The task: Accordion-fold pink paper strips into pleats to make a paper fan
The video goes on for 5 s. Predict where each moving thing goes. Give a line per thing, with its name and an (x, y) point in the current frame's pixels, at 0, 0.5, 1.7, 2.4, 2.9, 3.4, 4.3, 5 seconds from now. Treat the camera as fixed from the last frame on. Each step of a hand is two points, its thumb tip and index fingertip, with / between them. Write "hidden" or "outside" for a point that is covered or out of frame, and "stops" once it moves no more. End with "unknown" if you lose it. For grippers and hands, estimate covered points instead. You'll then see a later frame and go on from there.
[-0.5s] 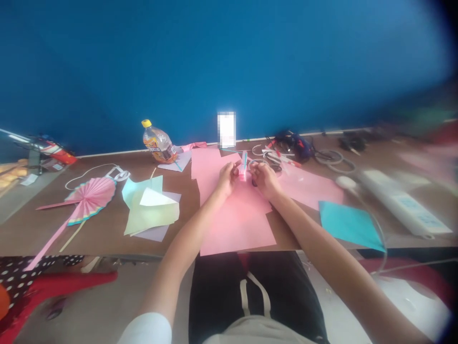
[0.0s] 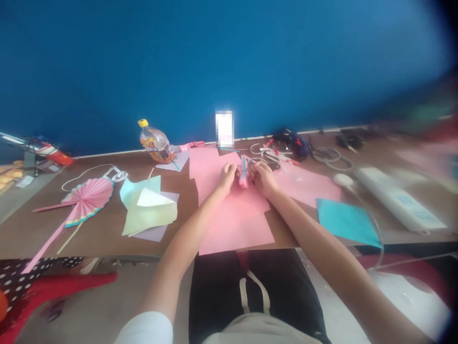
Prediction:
right hand: (254, 164)/(259, 169) (252, 163)/(254, 168) (246, 173)/(245, 178) (250, 175)/(251, 180) (246, 176)/(245, 181) (247, 174)/(246, 179) (249, 168)/(250, 172) (247, 171)/(247, 175)

